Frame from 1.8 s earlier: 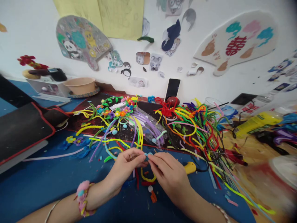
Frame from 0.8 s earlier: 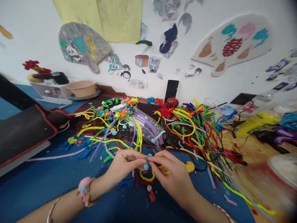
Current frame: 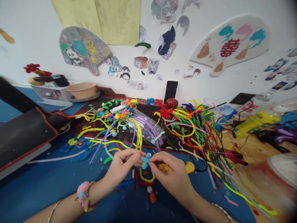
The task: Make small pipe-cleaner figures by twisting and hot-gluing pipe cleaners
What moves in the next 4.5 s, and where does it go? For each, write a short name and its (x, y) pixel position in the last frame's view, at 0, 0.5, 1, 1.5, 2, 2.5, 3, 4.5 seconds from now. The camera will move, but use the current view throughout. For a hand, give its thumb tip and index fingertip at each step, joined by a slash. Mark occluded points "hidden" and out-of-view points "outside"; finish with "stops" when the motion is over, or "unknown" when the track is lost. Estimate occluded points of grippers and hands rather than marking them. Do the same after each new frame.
light blue pipe-cleaner flower: (146, 160) (147, 162) (145, 154) (149, 163) (150, 160) (151, 161) (151, 170) (148, 167)
left hand: (143, 154)/(145, 156) (150, 162)/(148, 167) (146, 156)/(146, 161) (149, 165)/(149, 171) (150, 168)/(149, 164) (145, 164)/(149, 159) (145, 167)/(149, 169) (147, 163)/(146, 162)
right hand: (152, 162)/(149, 164) (153, 162)/(149, 163) (149, 162)/(145, 163) (152, 164)/(145, 160) (151, 160)/(149, 159) (150, 160)/(150, 163) (149, 168)/(150, 170) (147, 165)/(147, 167)

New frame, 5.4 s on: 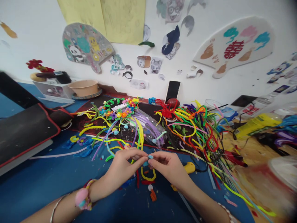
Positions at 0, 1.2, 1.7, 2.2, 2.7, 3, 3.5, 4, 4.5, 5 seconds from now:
light blue pipe-cleaner flower: (148, 160) (147, 164) (147, 166) (149, 163) (149, 158) (149, 160) (148, 159) (146, 160) (146, 156) (147, 158)
left hand: (147, 158)/(149, 158) (146, 161)/(144, 168) (142, 163)/(141, 169) (141, 164)/(145, 167) (145, 162)/(144, 168) (140, 162)/(140, 170) (147, 163)/(147, 164) (146, 160)/(144, 168) (144, 155)/(144, 165) (147, 161)/(152, 157)
right hand: (148, 161)/(146, 159) (150, 164)/(146, 164) (149, 167)/(144, 165) (147, 165)/(146, 167) (149, 159)/(148, 159) (150, 162)/(147, 162) (149, 160)/(146, 160) (151, 160)/(147, 161) (149, 162)/(149, 159) (153, 160)/(151, 162)

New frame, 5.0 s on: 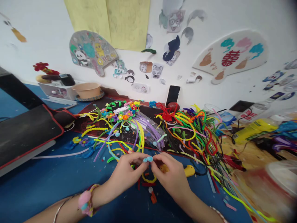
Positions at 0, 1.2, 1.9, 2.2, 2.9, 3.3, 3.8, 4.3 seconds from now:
light blue pipe-cleaner flower: (148, 159) (148, 160) (137, 168) (135, 174) (118, 137) (110, 120) (133, 144) (139, 154)
mint green pipe cleaner: (161, 139) (161, 139) (161, 139) (161, 139) (161, 139) (161, 139) (154, 143) (163, 141)
left hand: (148, 162)/(153, 159) (153, 165)/(157, 161) (139, 160)/(148, 165) (141, 167)/(145, 173) (123, 127)/(125, 128) (118, 118)/(119, 119) (149, 142)/(147, 144) (155, 151)/(158, 152)
right hand: (154, 162)/(152, 164) (155, 163)/(150, 162) (158, 163)/(149, 158) (161, 156)/(152, 154) (161, 157)/(153, 156) (168, 157)/(159, 157) (155, 149)/(151, 136) (158, 150)/(156, 151)

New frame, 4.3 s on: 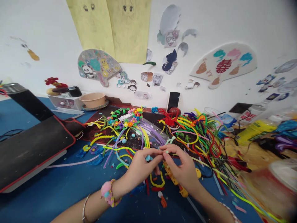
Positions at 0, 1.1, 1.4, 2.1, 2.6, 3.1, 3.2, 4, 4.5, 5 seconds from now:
mint green pipe cleaner: (168, 146) (171, 175) (171, 179) (172, 191) (159, 184) (155, 183) (155, 183) (170, 182) (167, 184) (159, 177)
left hand: (163, 155)/(165, 156) (165, 164)/(165, 167) (166, 163)/(163, 168) (158, 166)/(164, 166) (156, 161)/(160, 160) (158, 161)/(161, 157) (158, 161)/(161, 158) (164, 160)/(162, 164) (163, 158)/(162, 162) (161, 154)/(160, 159)
right hand: (166, 154)/(164, 154) (167, 159)/(165, 163) (165, 159)/(165, 160) (164, 159)/(165, 165) (163, 158)/(158, 157) (163, 165)/(156, 158) (163, 165)/(157, 158) (166, 159)/(163, 160) (167, 160)/(164, 161) (164, 160)/(160, 160)

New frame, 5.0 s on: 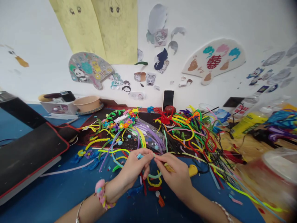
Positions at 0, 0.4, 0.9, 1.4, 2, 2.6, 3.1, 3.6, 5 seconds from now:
light blue pipe-cleaner flower: (140, 156) (138, 155) (138, 153) (141, 156) (141, 155) (138, 153) (134, 148) (119, 137) (125, 155)
mint green pipe cleaner: (155, 177) (160, 176) (157, 173) (167, 180) (162, 178) (160, 167) (156, 156) (137, 133) hidden
black scissors: hidden hidden hidden hidden hidden hidden (176, 146) (159, 165) (150, 168)
left hand: (155, 153)/(154, 159) (154, 152)/(153, 158) (153, 150)/(152, 157) (146, 143)/(153, 150) (154, 156)/(153, 163) (152, 149)/(150, 157) (147, 143)/(145, 151) (130, 129)/(131, 133) (138, 146)/(139, 153)
right hand: (158, 159)/(154, 160) (159, 157)/(156, 158) (162, 156)/(158, 158) (159, 159)/(154, 159) (160, 158)/(154, 153) (166, 150)/(163, 155) (174, 142)/(176, 149) (170, 197)/(161, 196) (151, 186)/(149, 186)

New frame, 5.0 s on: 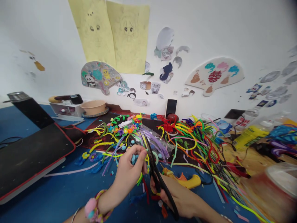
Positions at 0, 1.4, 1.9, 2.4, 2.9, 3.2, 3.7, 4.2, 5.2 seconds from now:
light blue pipe-cleaner flower: (134, 159) (150, 168) (150, 167) (148, 165) stops
yellow hot glue gun: (185, 181) (185, 181) (184, 179) (184, 160) (173, 164) (172, 164) stops
left hand: (146, 151)/(146, 157) (158, 160)/(159, 165) (154, 158)/(159, 163) (150, 154)/(158, 152) (151, 154)/(157, 152) (151, 155)/(157, 152) (151, 155)/(156, 153) stops
right hand: (158, 192)/(154, 193) (180, 178)/(172, 169) (199, 185)/(185, 177) (192, 174)/(180, 170) (176, 172)/(172, 171) (174, 172)/(173, 173) (171, 170)/(171, 171) (172, 169)/(172, 171) (172, 168)/(171, 170)

